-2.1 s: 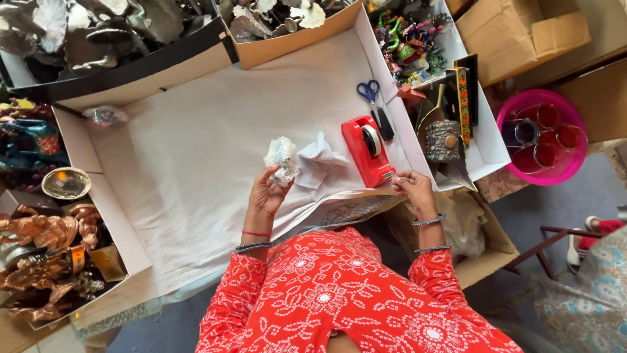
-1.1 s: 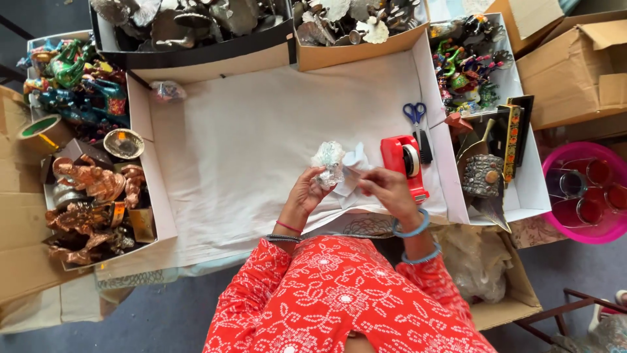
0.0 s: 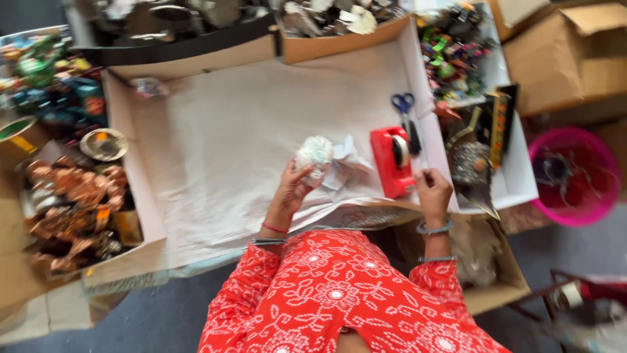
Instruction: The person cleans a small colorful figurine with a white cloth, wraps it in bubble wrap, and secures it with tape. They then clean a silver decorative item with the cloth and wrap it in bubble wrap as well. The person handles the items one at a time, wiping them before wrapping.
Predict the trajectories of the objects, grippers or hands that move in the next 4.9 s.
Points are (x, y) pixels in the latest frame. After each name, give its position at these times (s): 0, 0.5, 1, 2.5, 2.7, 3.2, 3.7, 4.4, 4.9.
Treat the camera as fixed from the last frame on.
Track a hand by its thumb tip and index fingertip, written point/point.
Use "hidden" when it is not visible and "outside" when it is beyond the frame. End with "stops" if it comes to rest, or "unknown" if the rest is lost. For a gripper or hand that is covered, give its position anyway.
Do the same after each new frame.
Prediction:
bubble-wrapped figurine bundle: (313, 159) (326, 162) (328, 163) (303, 155) (296, 155) (284, 159) (248, 128) (180, 78) (183, 80)
left hand: (312, 167)/(309, 154) (322, 168)/(317, 154) (327, 171)/(321, 156) (310, 168)/(294, 143) (300, 168)/(283, 139) (286, 176)/(256, 139) (234, 184)/(234, 182) (244, 188)/(247, 191) (243, 189)/(248, 192)
right hand: (416, 171)/(419, 173) (412, 180)/(415, 177) (417, 198)/(418, 193) (321, 170)/(334, 167) (327, 166)/(332, 151) (290, 174)/(288, 143) (250, 139)/(251, 117) (180, 90)/(178, 65) (191, 95)/(190, 61)

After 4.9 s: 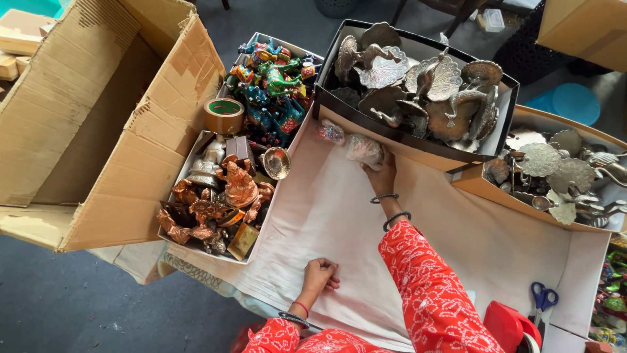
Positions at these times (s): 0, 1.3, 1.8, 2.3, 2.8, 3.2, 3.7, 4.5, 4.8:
bubble-wrapped figurine bundle: (363, 150) (358, 152) (371, 160) (367, 168) (363, 152) (361, 146) (363, 148) (363, 149) (353, 151)
right hand: (359, 163)/(381, 142) (355, 161)/(370, 146) (365, 165)/(381, 161) (378, 176)/(379, 156) (360, 164)/(374, 147) (358, 156)/(371, 140) (362, 157)/(374, 141) (363, 161)/(378, 143) (381, 213)/(387, 205)

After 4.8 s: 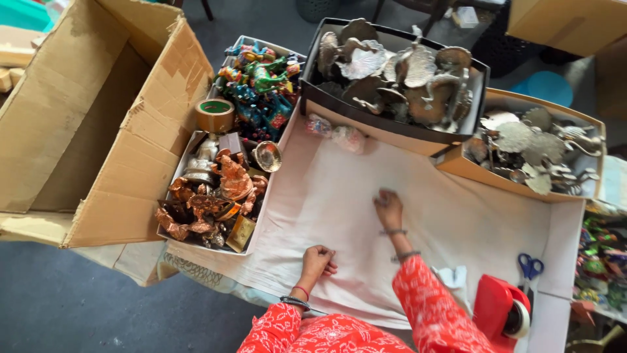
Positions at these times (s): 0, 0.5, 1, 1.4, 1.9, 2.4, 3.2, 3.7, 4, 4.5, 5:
white wiping cloth: (454, 285) (454, 285) (454, 285) (454, 285) (454, 285) (454, 285) (454, 285) (454, 285) (454, 285) (458, 294) (476, 276)
red and black animal figurine: hidden hidden hidden hidden hidden hidden (605, 278) (503, 289) (439, 271) (427, 263) (444, 270)
left hand: (334, 250)/(334, 254) (336, 262)/(334, 263) (370, 277)/(369, 278) (366, 277)/(368, 277) (371, 279)/(372, 279) (372, 275)/(375, 280) (370, 279)/(371, 282) (453, 283)/(453, 274) (425, 270)/(431, 266) (411, 267)/(417, 261) (446, 286)/(446, 273)
right hand: (376, 199)/(381, 191) (401, 306)/(400, 303) (413, 313)/(427, 291) (425, 318)/(434, 297) (481, 336)/(482, 330) (612, 307)/(611, 307) (611, 275)/(603, 281) (538, 300)/(527, 302) (485, 279)/(474, 269) (461, 300)/(468, 287) (464, 297)/(470, 291)

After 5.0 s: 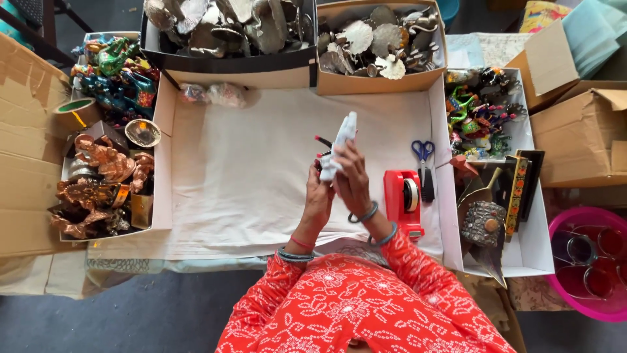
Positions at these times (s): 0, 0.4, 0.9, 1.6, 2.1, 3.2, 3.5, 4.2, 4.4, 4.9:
white wiping cloth: (339, 147) (358, 135) (362, 160) (364, 150) (330, 182) (356, 165) (341, 160) (339, 173) (349, 170) (347, 166)
red and black animal figurine: (324, 159) (338, 173) (345, 168) (342, 170) (318, 157) (317, 163) (321, 164) (330, 166) (347, 155) (331, 168)
left hand: (329, 171)/(328, 161) (334, 177)/(338, 167) (329, 174)/(342, 175) (340, 179)/(347, 171) (301, 163)/(327, 163) (324, 170)/(322, 168) (340, 192)/(334, 181) (330, 183)/(330, 180) (350, 189)/(340, 177) (342, 177)/(338, 166)
right hand: (337, 170)/(335, 161) (362, 146)/(362, 134) (372, 159)/(381, 139) (360, 141)/(361, 139) (323, 199)/(320, 176) (358, 178)/(367, 154) (338, 160)/(341, 148) (331, 185)/(338, 168) (353, 167)/(348, 165) (342, 175)/(343, 154)

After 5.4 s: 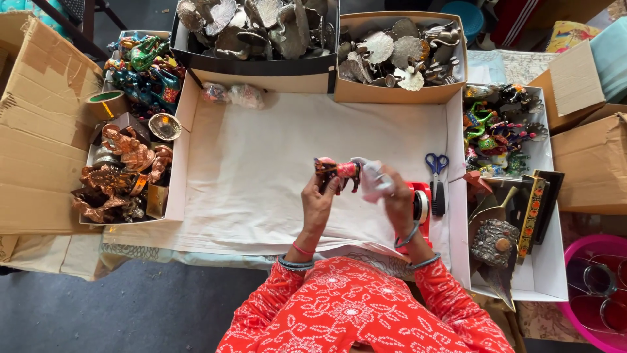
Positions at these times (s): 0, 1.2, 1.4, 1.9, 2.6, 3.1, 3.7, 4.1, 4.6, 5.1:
white wiping cloth: (373, 179) (348, 160) (345, 158) (360, 192) (359, 172) (323, 137) (341, 145) (353, 162) (357, 192) (382, 153)
red and black animal figurine: (338, 172) (330, 165) (327, 165) (322, 169) (348, 175) (335, 187) (331, 179) (338, 167) (339, 176) (340, 172)
left hand: (337, 179)/(335, 169) (331, 176)/(324, 163) (328, 176)/(320, 162) (317, 176)/(312, 167) (348, 191)/(346, 171) (343, 189)/(344, 175) (335, 179)/(335, 166) (341, 181)/(337, 168) (330, 171)/(315, 158) (338, 182)/(332, 173)
right hand: (383, 182)/(379, 168) (347, 191)/(342, 173) (346, 189)/(338, 170) (367, 189)/(355, 180) (376, 162)/(371, 159) (343, 187)/(340, 167) (341, 199)/(337, 179) (357, 169)/(357, 157) (364, 183)/(368, 178) (368, 180)/(375, 165)

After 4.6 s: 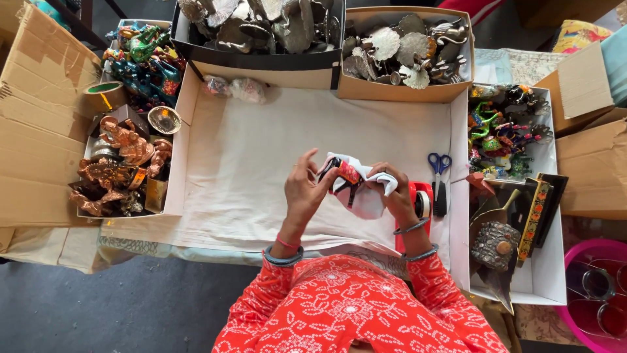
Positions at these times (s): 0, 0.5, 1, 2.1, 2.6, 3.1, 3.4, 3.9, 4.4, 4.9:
white wiping cloth: (361, 190) (387, 152) (357, 143) (337, 150) (356, 143) (392, 154) (390, 160) (332, 191) (383, 153) (354, 188)
red and black animal figurine: (343, 174) (344, 170) (334, 176) (339, 167) (344, 172) (349, 176) (345, 177) (370, 161) (351, 173) (345, 168)
left hand: (334, 168)/(319, 155) (342, 180)/(336, 171) (342, 180)/(334, 172) (338, 181)/(326, 171) (339, 184)/(333, 173) (349, 190)/(341, 173) (353, 182)/(345, 172) (350, 196)/(341, 182) (349, 183)/(347, 170) (342, 180)/(340, 170)
right hand: (368, 182)/(372, 177) (373, 179)/(380, 164) (360, 184)/(359, 171) (360, 189)/(356, 166) (331, 196)/(324, 179) (417, 128)/(404, 135) (435, 141)/(418, 144) (333, 192)/(344, 177) (403, 159)/(401, 149) (358, 199)/(355, 179)

